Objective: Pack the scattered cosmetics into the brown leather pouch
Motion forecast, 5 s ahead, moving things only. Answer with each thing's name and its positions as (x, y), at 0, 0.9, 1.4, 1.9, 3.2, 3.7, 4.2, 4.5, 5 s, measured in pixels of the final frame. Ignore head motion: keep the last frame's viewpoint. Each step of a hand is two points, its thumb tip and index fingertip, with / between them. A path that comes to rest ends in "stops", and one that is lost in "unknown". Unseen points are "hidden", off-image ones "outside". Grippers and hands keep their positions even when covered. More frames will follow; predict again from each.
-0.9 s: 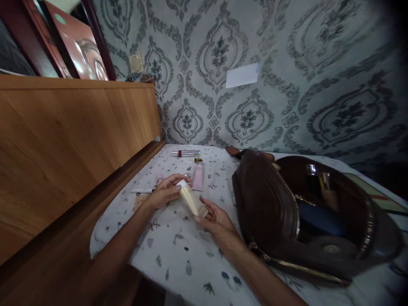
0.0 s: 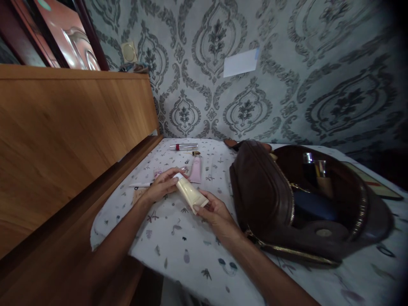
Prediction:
cream tube with white cap: (190, 194) (200, 192) (199, 184) (218, 149) (301, 161) (298, 169) (293, 168) stops
left hand: (179, 178)/(185, 173) (197, 198)/(200, 187) (198, 184)/(198, 172) (223, 136)/(217, 137) (312, 153)/(306, 145) (307, 168)/(298, 154) (301, 171)/(303, 156) (303, 169)/(301, 163) (302, 172)/(301, 165)
right hand: (194, 204)/(194, 191) (216, 193)/(208, 191) (222, 189)/(219, 190) (228, 185)/(215, 191) (219, 188)/(212, 194) stops

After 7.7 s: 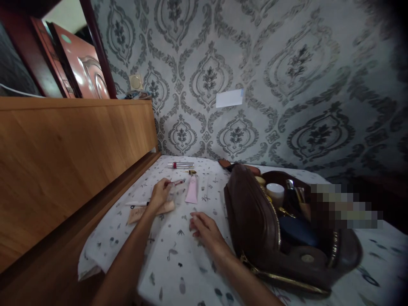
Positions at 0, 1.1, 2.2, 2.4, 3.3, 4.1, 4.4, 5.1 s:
small pink lip gloss: (177, 182) (187, 200) (194, 200) (197, 197) (312, 199) (303, 201) (300, 202) hidden
left hand: (171, 184)/(172, 185) (184, 188)/(184, 196) (189, 191)/(189, 191) (190, 187)/(190, 187) (312, 190)/(307, 191) (302, 193)/(295, 190) (302, 193)/(297, 191) (287, 200)/(285, 197)
right hand: (191, 215)/(189, 216) (194, 205)/(194, 209) (206, 198)/(199, 209) (209, 199)/(200, 208) stops

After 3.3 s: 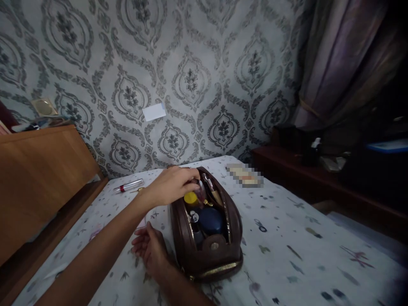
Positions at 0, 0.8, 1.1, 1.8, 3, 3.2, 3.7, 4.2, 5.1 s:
left hand: (199, 184)/(200, 185) (200, 186)/(198, 185) (201, 186)/(200, 185) (200, 193)/(200, 190) (164, 195)/(158, 206) (152, 226)/(145, 242) (142, 258)/(147, 255) (142, 254)/(146, 258) (130, 199)/(132, 202)
right hand: (148, 216)/(137, 233) (147, 215)/(138, 234) (146, 218)/(138, 233) (147, 215)/(137, 233) (142, 221)/(138, 233) (144, 221)/(140, 230) (123, 241)/(122, 246) (131, 236)/(129, 235) (134, 231)/(134, 235)

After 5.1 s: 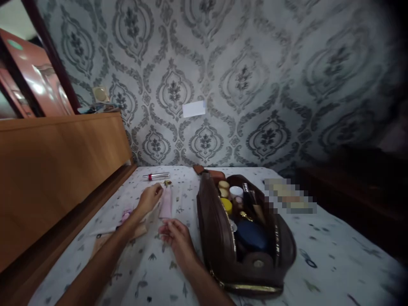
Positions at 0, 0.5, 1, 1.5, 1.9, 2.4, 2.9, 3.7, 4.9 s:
slim gold cosmetic applicator: (168, 183) (168, 183) (168, 179) (168, 175) (161, 196) (161, 208) (157, 194) (201, 167) hidden
left hand: (161, 190)/(163, 193) (165, 184)/(166, 185) (173, 182)/(170, 179) (167, 178)/(166, 179) (162, 191)/(161, 188) (161, 205)/(162, 200) (156, 190)/(157, 188) (202, 162)/(197, 160) (229, 178)/(234, 176)
right hand: (169, 221)/(165, 224) (171, 220)/(165, 223) (173, 219)/(165, 224) (171, 218)/(165, 224) (173, 217)/(168, 214) (170, 220)/(167, 224) (170, 221)/(169, 225) (175, 220)/(169, 226) (169, 219)/(168, 230)

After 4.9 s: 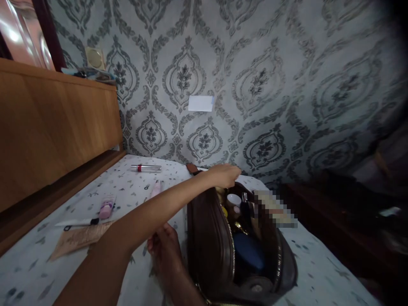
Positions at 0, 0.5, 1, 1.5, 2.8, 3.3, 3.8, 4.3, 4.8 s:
white tube with black cap: (77, 223) (77, 223) (77, 223) (77, 223) (77, 223) (77, 223) (80, 204) (137, 241) (141, 248)
left hand: (230, 183)/(234, 182) (231, 185)/(233, 183) (229, 192)/(230, 190) (228, 185)/(232, 185) (138, 215)/(144, 217) (67, 230)/(83, 216) (82, 211)/(83, 210) (142, 236)/(150, 230) (145, 242)/(152, 239)
right hand: (158, 221)/(154, 232) (158, 222)/(153, 232) (159, 222)/(153, 233) (158, 222)/(153, 232) (151, 223)/(146, 226) (155, 222)/(147, 227) (150, 223)/(145, 228) (144, 229)/(139, 226) (144, 230)/(143, 230)

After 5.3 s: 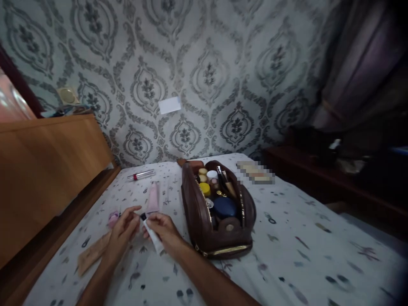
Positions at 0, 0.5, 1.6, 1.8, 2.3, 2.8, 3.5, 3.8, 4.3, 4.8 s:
white tube with black cap: (153, 235) (146, 216) (206, 182) (203, 184) (204, 192) (203, 196) (202, 195) (202, 195) hidden hidden
left hand: (140, 215)/(140, 208) (137, 204)/(135, 202) (213, 169)/(208, 170) (208, 171)/(205, 173) (208, 179)/(201, 180) (210, 188)/(204, 183) (183, 174)/(185, 175) (153, 222)/(161, 209) (149, 226)/(157, 215) (118, 215)/(109, 216)
right hand: (145, 220)/(147, 222) (158, 206)/(144, 225) (165, 203)/(149, 221) (164, 202)/(148, 221) stops

